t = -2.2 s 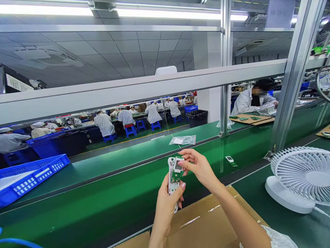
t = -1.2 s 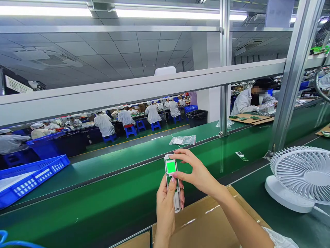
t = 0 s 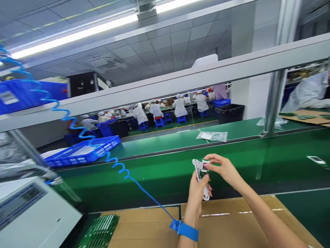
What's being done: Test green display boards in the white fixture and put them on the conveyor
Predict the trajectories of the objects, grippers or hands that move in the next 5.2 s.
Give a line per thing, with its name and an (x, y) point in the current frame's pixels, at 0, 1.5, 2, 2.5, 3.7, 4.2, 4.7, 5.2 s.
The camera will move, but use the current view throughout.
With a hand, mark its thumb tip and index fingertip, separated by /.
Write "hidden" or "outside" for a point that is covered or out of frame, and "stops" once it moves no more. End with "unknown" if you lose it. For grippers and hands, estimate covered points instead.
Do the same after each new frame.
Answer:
green display board: (205, 170) (238, 174) stops
right hand: (204, 165)/(204, 160) (206, 180)/(206, 177) (206, 178)/(206, 179) (204, 175)/(203, 182) (202, 169)/(202, 176) stops

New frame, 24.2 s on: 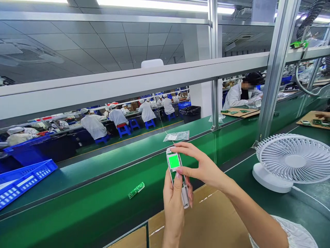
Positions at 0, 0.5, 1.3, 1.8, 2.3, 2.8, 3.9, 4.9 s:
white plastic test fixture: (177, 178) (178, 178) (169, 180) (156, 185) (161, 179) (167, 180) (168, 176) (169, 177)
green display board: (175, 167) (176, 167) (182, 162) (187, 164) (193, 166) stops
green display board: (136, 190) (136, 190) (136, 190) (136, 190) (163, 173) (149, 183) (162, 166) (166, 165)
left hand: (181, 173)/(181, 171) (181, 172)/(181, 168) (179, 173)/(172, 169) (163, 178)/(158, 175) (171, 176)/(164, 170) (179, 178)/(173, 167) (171, 171)/(172, 168) (173, 172)/(174, 170)
right hand: (178, 170)/(172, 151) (179, 170)/(172, 151) (183, 157)/(183, 153) (187, 168)/(186, 156) (175, 168)/(175, 166) (171, 160)/(168, 154) (169, 167)/(163, 151) (170, 168)/(163, 150)

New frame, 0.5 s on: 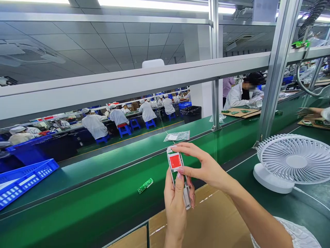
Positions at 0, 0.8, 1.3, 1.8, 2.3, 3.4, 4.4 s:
white plastic test fixture: (178, 178) (170, 180) (156, 184) (162, 179) (168, 180) (168, 176) (170, 177)
green display board: (176, 166) (182, 162) (187, 164) (194, 166) stops
green display board: (145, 185) (145, 185) (145, 185) (165, 172) hidden (161, 165) (167, 164)
left hand: (182, 172)/(181, 168) (179, 173)/(172, 169) (163, 177)/(158, 175) (171, 176)/(164, 170) (179, 178)/(173, 167) (172, 171)/(172, 168) (174, 171)/(175, 169)
right hand: (180, 170)/(173, 151) (184, 156)/(183, 153) (188, 168)/(186, 156) (176, 168)/(175, 166) (171, 160)/(168, 154) (169, 167)/(163, 151) (171, 168)/(164, 150)

